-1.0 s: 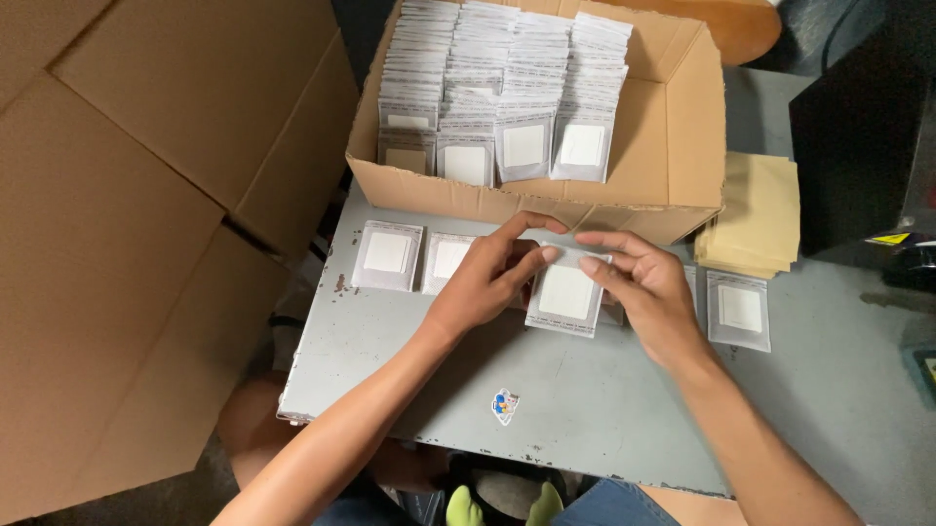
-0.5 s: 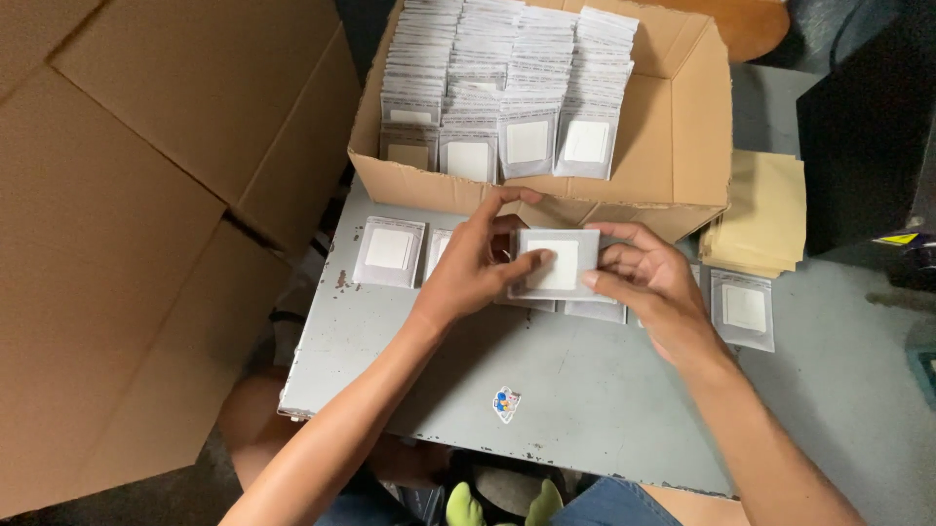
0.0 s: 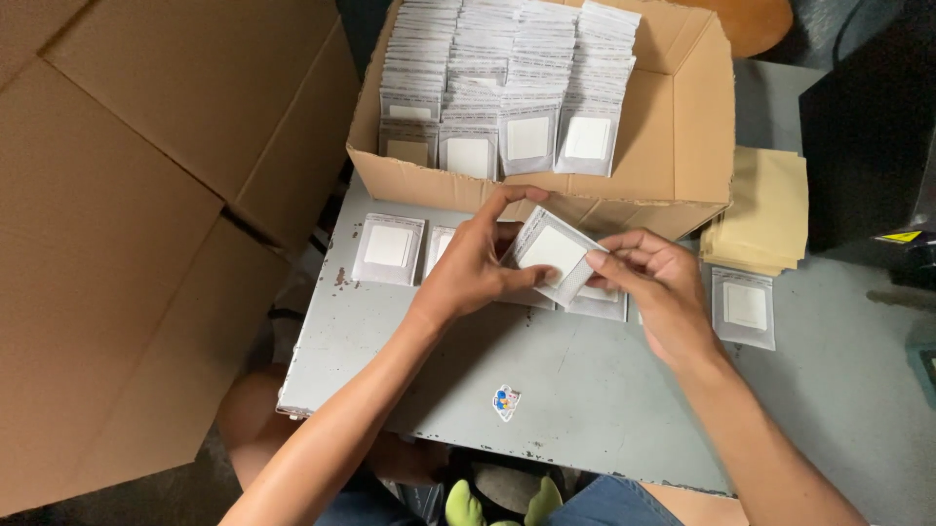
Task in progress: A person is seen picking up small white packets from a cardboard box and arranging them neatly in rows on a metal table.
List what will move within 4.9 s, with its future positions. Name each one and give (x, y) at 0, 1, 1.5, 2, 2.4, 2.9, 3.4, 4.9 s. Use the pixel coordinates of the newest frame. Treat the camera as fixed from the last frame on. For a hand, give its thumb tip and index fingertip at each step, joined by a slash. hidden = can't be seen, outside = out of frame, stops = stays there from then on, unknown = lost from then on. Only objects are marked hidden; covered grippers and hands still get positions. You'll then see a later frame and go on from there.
small white packet in clear sleeve: (554, 256) (573, 251) (557, 239) (378, 239) (370, 251) (359, 254) (358, 262) (345, 264)
left hand: (548, 278)/(542, 200) (559, 286)/(546, 202) (529, 268)/(525, 202) (362, 260)/(351, 231) (351, 268)/(342, 243) (328, 264)/(329, 248) (327, 275)/(328, 256) (299, 262)/(308, 249)
right hand: (592, 255)/(597, 248) (582, 262)/(588, 246) (611, 243)/(606, 248) (535, 278)/(537, 273) (397, 264)/(413, 244) (383, 263)/(401, 245) (379, 270)/(395, 251) (359, 295)/(350, 272)

